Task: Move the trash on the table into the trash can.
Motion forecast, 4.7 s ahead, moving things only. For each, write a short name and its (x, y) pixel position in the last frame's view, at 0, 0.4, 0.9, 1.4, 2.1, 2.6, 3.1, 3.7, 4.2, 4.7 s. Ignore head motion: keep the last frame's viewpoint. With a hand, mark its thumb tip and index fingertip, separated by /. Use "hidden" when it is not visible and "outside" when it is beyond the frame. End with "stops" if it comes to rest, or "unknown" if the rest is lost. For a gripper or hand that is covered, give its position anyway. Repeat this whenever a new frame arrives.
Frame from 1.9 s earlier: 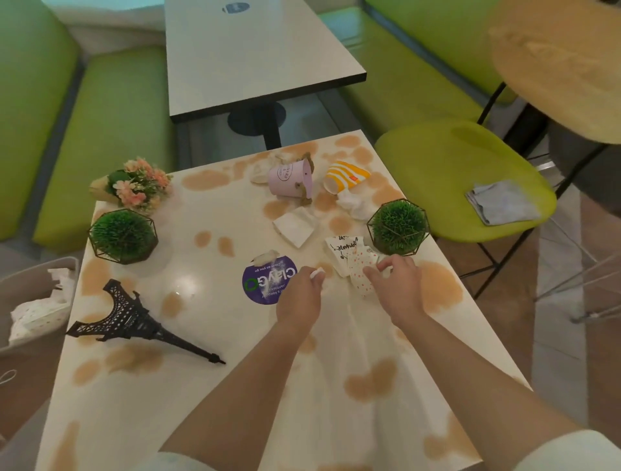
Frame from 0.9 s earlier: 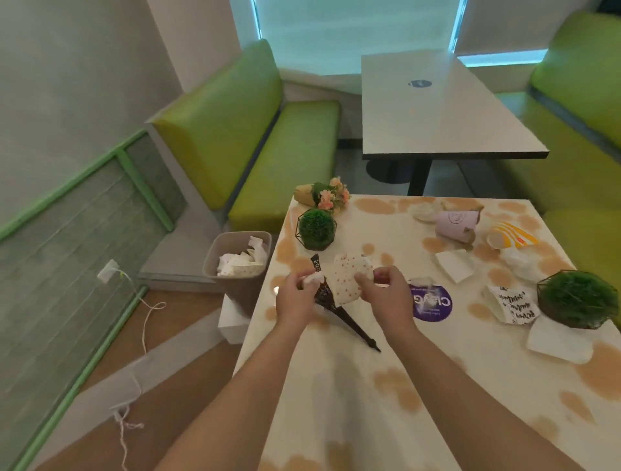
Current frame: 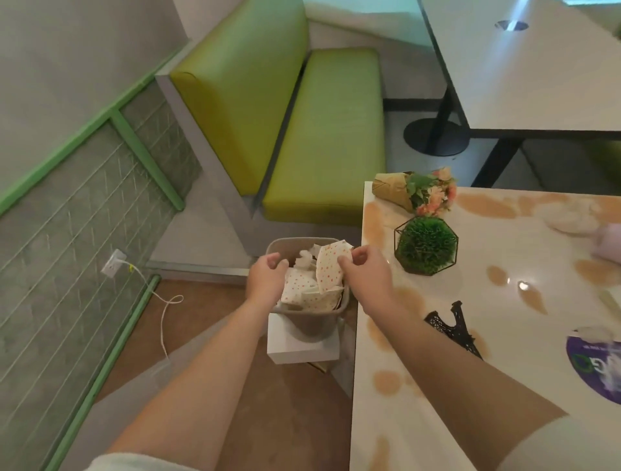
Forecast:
flattened dotted paper cup: (332, 264) (317, 298) stops
flattened paper cup with black lettering: outside outside outside outside outside outside outside outside outside (371, 444)
flattened white paper cup: outside outside outside outside outside outside outside outside outside (460, 437)
left hand: (283, 259)/(278, 254) (279, 263)/(281, 264) (431, 282)/(424, 286) outside outside outside outside outside outside outside
right hand: (344, 255)/(351, 255) (327, 266)/(330, 257) (494, 294)/(479, 289) outside outside outside outside outside outside outside/(517, 422)

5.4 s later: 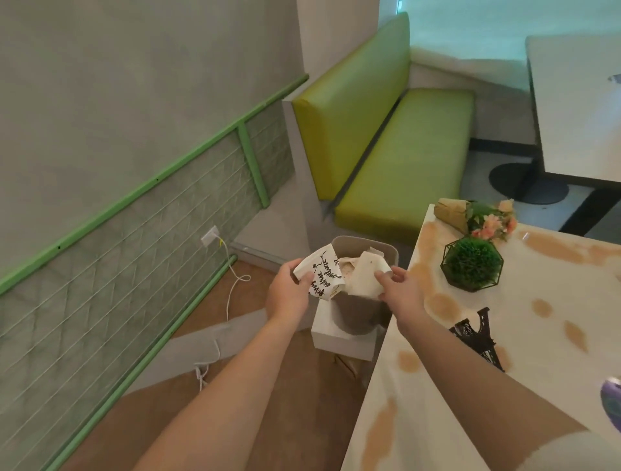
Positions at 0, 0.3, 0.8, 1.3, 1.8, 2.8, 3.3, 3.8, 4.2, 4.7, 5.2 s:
flattened paper cup with black lettering: (322, 272) (322, 262) (364, 260) (374, 263) stops
flattened white paper cup: (367, 275) (353, 262) hidden hidden hidden hidden hidden hidden hidden hidden hidden
left hand: (310, 271)/(302, 261) (310, 261)/(304, 252) (347, 255)/(344, 248) (353, 240)/(356, 237) (442, 253)/(444, 254) outside outside outside outside outside outside
right hand: (378, 267)/(391, 265) (362, 252)/(380, 257) (363, 257)/(376, 260) (382, 260)/(379, 266) (480, 285)/(476, 274) outside outside outside outside outside outside

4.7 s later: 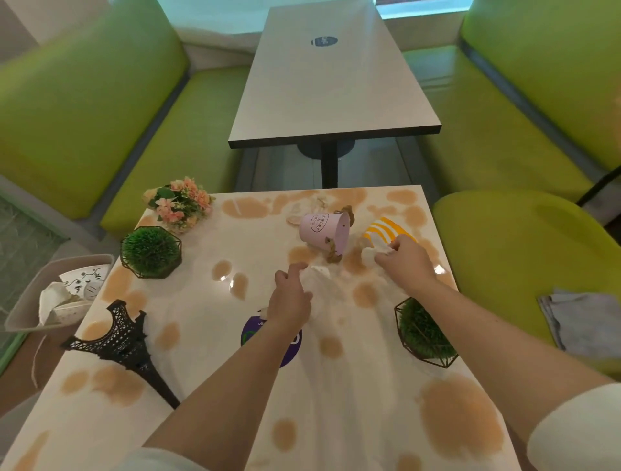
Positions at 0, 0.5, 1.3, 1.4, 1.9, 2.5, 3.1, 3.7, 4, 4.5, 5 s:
folded white napkin: (316, 284) (247, 293) outside outside outside (24, 298) (44, 298) stops
crumpled white tissue: (374, 254) (288, 278) (31, 329) (31, 322) (36, 284) (43, 260) (48, 280) (48, 289) stops
left hand: (306, 292)/(304, 265) (218, 293)/(209, 276) outside outside outside outside outside/(4, 284) outside/(1, 279) (13, 267)/(33, 262) (150, 310)/(166, 296) (233, 296)/(245, 286)
right hand: (379, 253)/(390, 250) (294, 285)/(285, 286) (7, 328)/(21, 316) (1, 321)/(20, 310) (19, 279)/(22, 272) (26, 254)/(28, 252) (14, 290)/(21, 276) (23, 295)/(30, 288) (50, 281)/(49, 274) (193, 330)/(193, 319) (297, 326)/(292, 318)

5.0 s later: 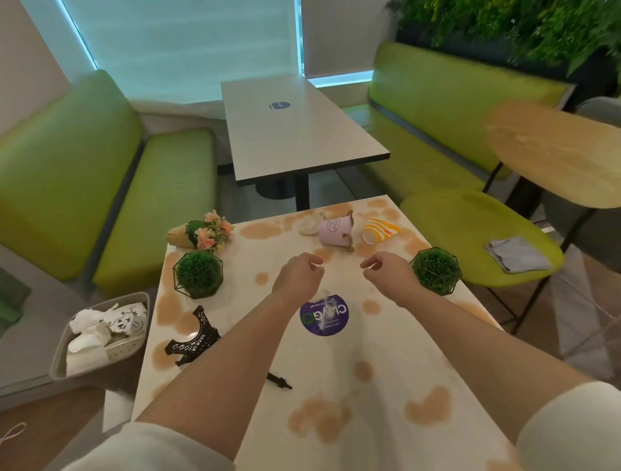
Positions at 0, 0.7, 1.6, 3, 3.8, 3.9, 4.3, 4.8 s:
crumpled stained tissue: (309, 223) (309, 223) (317, 221) (262, 276) (46, 362) (49, 358) (48, 355) (47, 341)
orange striped paper cup: (380, 231) (380, 231) (371, 229) (285, 277) (119, 357) (120, 351) (133, 326) (104, 303)
left hand: (318, 263)/(319, 259) (317, 239)/(314, 233) (313, 227)/(311, 218) (284, 267)/(278, 274) (80, 360)/(68, 364) (73, 362)/(66, 367) (38, 352)/(55, 357) (53, 336)/(41, 344)
right hand: (368, 269)/(362, 266) (373, 232)/(373, 231) (364, 235)/(373, 216) (273, 295)/(282, 254) (112, 354)/(132, 347) (113, 345)/(134, 337) (121, 317)/(132, 315) (98, 301)/(101, 300)

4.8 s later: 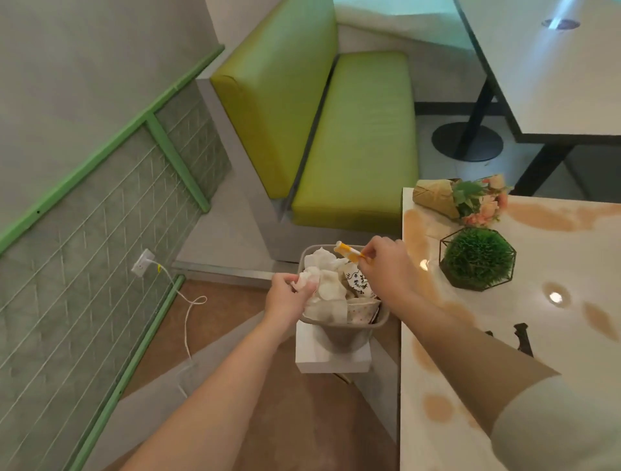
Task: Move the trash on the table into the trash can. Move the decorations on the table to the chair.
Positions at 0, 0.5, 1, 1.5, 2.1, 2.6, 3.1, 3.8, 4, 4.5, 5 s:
crumpled stained tissue: (308, 281) (308, 266) (321, 272) (332, 290) hidden hidden hidden hidden hidden hidden hidden
orange striped paper cup: (349, 253) (337, 260) (335, 261) (347, 258) stops
black Eiffel Tower model: (519, 342) (519, 342) (519, 342) (519, 342) (519, 342) (519, 342) (523, 386) (582, 382) (613, 388) outside outside
left hand: (316, 280)/(300, 280) (303, 268)/(301, 261) (313, 271)/(313, 264) (329, 273)/(332, 265) (385, 296)/(391, 289) (511, 366)/(521, 360) (521, 384)/(505, 371) (534, 379)/(550, 402) (571, 395)/(581, 413) outside unknown
right hand: (363, 255)/(365, 255) (349, 253)/(345, 250) (333, 261)/(330, 249) (369, 297)/(366, 297) (412, 316)/(402, 312) (575, 392)/(556, 380) outside/(616, 455) outside outside outside unknown

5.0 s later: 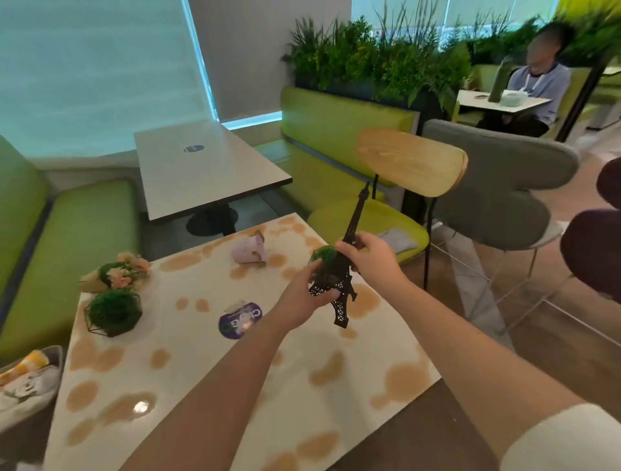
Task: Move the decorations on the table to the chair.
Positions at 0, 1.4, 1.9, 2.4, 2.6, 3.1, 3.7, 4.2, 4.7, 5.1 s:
black Eiffel Tower model: (337, 273) (389, 224) (397, 207) (378, 193) (368, 189) (356, 188) (356, 190) (360, 183) (370, 181) (370, 181)
left hand: (337, 296)/(324, 265) (398, 228)/(381, 219) (406, 210)/(388, 204) (383, 199)/(368, 191) (373, 195)/(358, 188) (360, 196)/(349, 189) (358, 198)/(348, 190) (358, 195)/(351, 193) (362, 208)/(357, 208) (350, 231)/(347, 228)
right hand: (336, 241)/(343, 245) (402, 222)/(394, 223) (405, 207)/(396, 207) (385, 195)/(375, 193) (375, 192)/(368, 190) (364, 193)/(356, 190) (364, 194)/(359, 193) (368, 190)/(363, 189) (375, 212)/(371, 211) (371, 234)/(368, 234)

